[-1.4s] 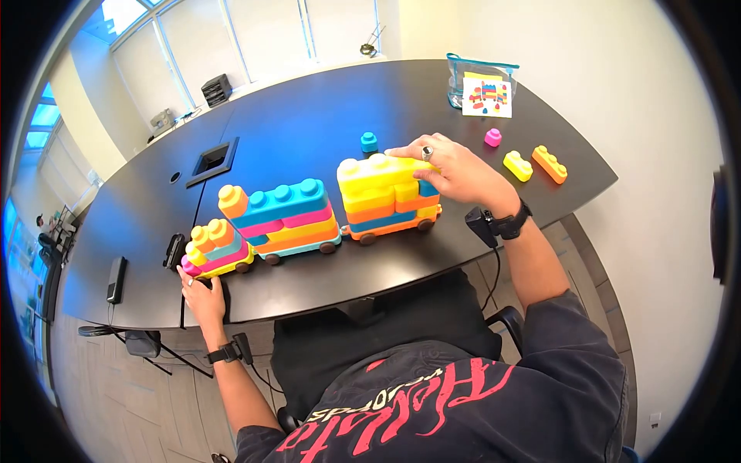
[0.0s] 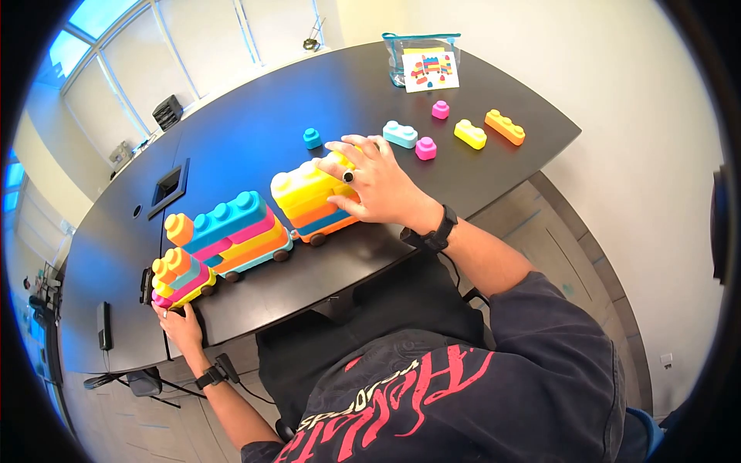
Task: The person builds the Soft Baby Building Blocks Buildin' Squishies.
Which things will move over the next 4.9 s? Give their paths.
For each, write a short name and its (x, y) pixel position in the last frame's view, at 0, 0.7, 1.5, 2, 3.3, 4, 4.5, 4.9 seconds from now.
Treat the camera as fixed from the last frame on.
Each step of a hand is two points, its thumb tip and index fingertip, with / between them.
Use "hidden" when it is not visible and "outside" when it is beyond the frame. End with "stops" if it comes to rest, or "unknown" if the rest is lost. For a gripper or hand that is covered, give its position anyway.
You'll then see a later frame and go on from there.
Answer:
multicolored toy block train: (240, 241) (246, 234) (245, 238) (242, 238) (241, 239) (237, 241) (235, 243) (232, 256)
light blue two-stud block: (399, 134) (399, 134) (311, 156) (307, 164) (319, 157) stops
pink single-stud block: (426, 148) (426, 148) (426, 148) (426, 148) (374, 124) (362, 140) stops
right hand: (338, 187)/(317, 158) (359, 109)/(364, 71) (335, 153)/(288, 136) (319, 162)/(284, 151) (372, 132)/(379, 107) (358, 157)/(357, 103) (394, 154)/(398, 110) (438, 96)/(441, 100)

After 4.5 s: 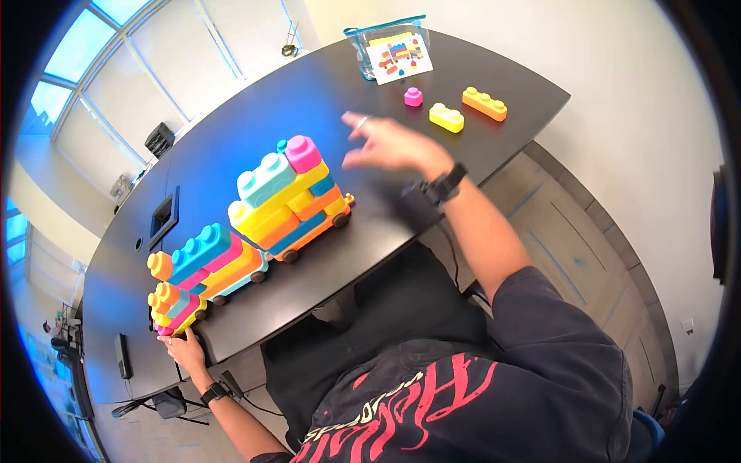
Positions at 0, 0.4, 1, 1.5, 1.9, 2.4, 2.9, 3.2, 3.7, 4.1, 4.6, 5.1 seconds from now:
multicolored toy block train: (222, 266) (222, 278) (222, 288) (229, 280) (217, 266) (217, 266) (217, 266) (214, 270) (211, 267) (210, 234) (215, 179) (219, 172)
light blue two-stud block: (266, 181) (266, 181) (266, 181) (266, 181) (266, 181) (266, 181) (266, 181) (273, 170) (292, 184) (286, 167) (277, 128) (269, 132)
pink single-stud block: (302, 154) (302, 154) (302, 154) (302, 154) (302, 154) (302, 154) (302, 154) (312, 144) (346, 171) (337, 166) (312, 135) (300, 141)
pink single-stud block: (413, 97) (410, 98) (435, 94) (436, 99) stops
teal single-stud block: (282, 146) (282, 146) (282, 146) (282, 146) (286, 149) (385, 123) stops
left hand: (185, 324)/(157, 333) (185, 330)/(158, 332) (183, 333)/(158, 332) (186, 331)/(156, 333) (183, 354)/(177, 347) (345, 365)/(356, 358) (312, 377)/(313, 384) (171, 330)/(141, 319) (184, 321)/(158, 303) (190, 284)/(162, 262) (195, 236)/(170, 210) (253, 332)/(233, 298)
right hand: (348, 159)/(349, 111) (404, 83)/(409, 86) (428, 87)/(433, 85) (370, 92)/(376, 72) (285, 149)/(274, 140) (384, 126)/(386, 95) (376, 203)/(376, 161) (333, 216)/(322, 157) (328, 246)/(329, 219) (318, 246)/(326, 222) (301, 214)/(299, 181) (375, 229)/(374, 171)

